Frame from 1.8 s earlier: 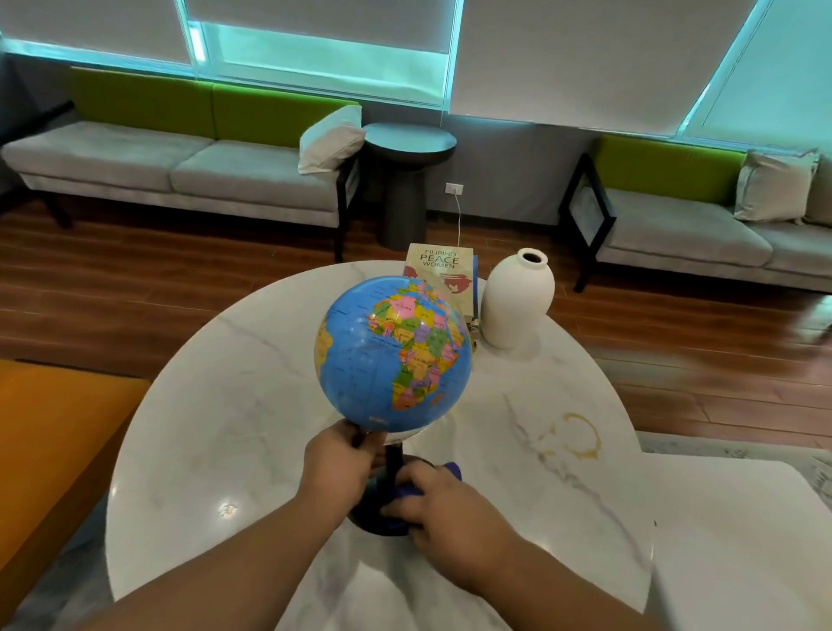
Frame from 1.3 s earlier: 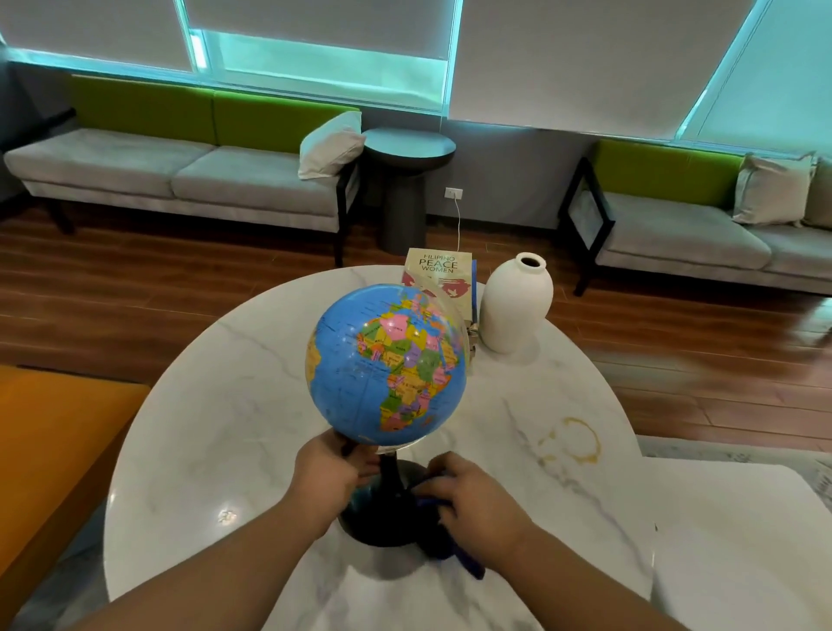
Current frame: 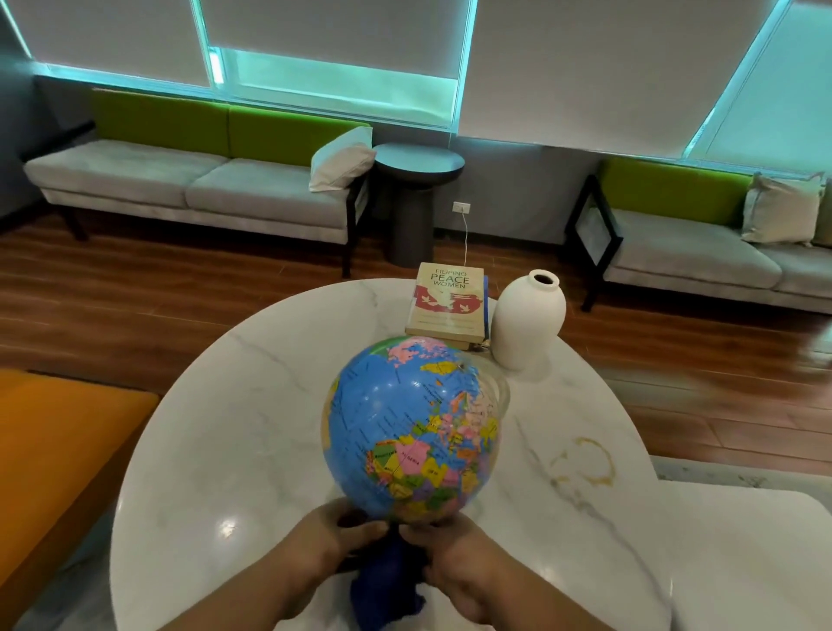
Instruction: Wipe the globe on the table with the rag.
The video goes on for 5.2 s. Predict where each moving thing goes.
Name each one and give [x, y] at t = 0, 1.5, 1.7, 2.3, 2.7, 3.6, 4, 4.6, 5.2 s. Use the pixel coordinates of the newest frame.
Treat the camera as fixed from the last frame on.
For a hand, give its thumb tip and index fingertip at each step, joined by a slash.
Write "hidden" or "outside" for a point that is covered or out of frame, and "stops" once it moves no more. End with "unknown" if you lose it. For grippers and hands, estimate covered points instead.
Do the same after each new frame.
blue desk globe with black base: [411, 431] [408, 438] [408, 437] [400, 431] [389, 428] [382, 430] [385, 431] [389, 431] [393, 431]
dark blue rag: [386, 583] [353, 591] [344, 571] [377, 592] [432, 576] [426, 548] [425, 547] [422, 546] [456, 556]
left hand: [383, 538]/[378, 520] [372, 527]/[375, 496] [354, 503]/[353, 490] [393, 553]/[382, 536] [372, 521]/[375, 532] [358, 529]/[361, 496] [358, 516]/[369, 490] [359, 521]/[365, 497] [359, 521]/[366, 498]
right hand: [399, 539]/[388, 518] [433, 547]/[414, 508] [433, 548]/[412, 507] [417, 547]/[402, 504] [458, 547]/[456, 517] [450, 502]/[440, 473] [429, 527]/[423, 499] [450, 523]/[425, 505] [496, 535]/[467, 523]

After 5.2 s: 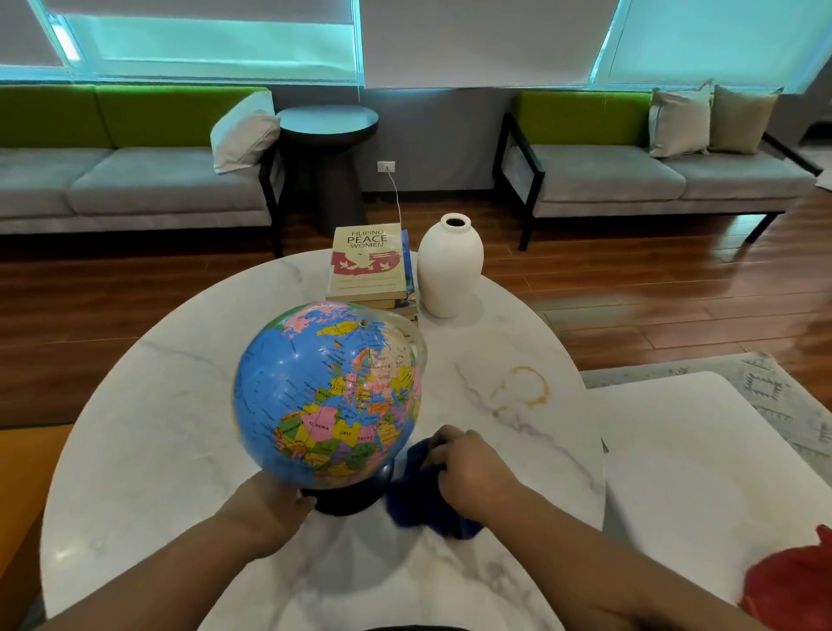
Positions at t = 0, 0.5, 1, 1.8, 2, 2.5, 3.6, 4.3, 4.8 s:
blue desk globe with black base: [328, 398] [330, 399] [331, 401] [279, 347] [257, 308] [242, 241] [252, 239] stops
dark blue rag: [425, 498] [429, 495] [441, 484] [441, 484] [441, 484] hidden hidden [421, 485] [433, 475]
left hand: [312, 491]/[318, 468] [272, 466]/[277, 472] [275, 462]/[282, 465] [236, 414]/[240, 398] [230, 377]/[233, 359] [237, 312]/[233, 301] [241, 375]/[249, 370] [322, 437]/[330, 429] [406, 462]/[380, 448]
right hand: [446, 469]/[419, 466] [429, 475]/[416, 449] [427, 355]/[414, 335] [370, 300]/[356, 303] [343, 263]/[331, 266] [318, 212]/[306, 216] [348, 267]/[338, 253] [418, 482]/[425, 422] [419, 466]/[426, 433]

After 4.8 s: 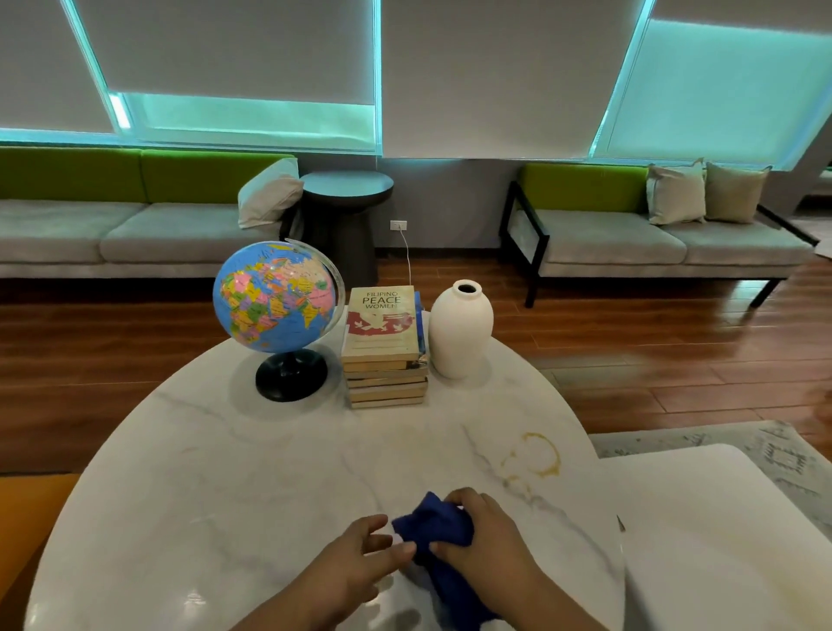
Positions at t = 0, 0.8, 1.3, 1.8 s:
dark blue rag: [442, 549] [478, 549] [548, 534] [654, 567]
left hand: [420, 539]/[390, 519] [487, 524]/[491, 518] [547, 501]/[542, 486] [544, 486]/[544, 481]
right hand: [432, 542]/[439, 505] [505, 538]/[502, 471] [585, 494]/[574, 469] [676, 510]/[670, 508]

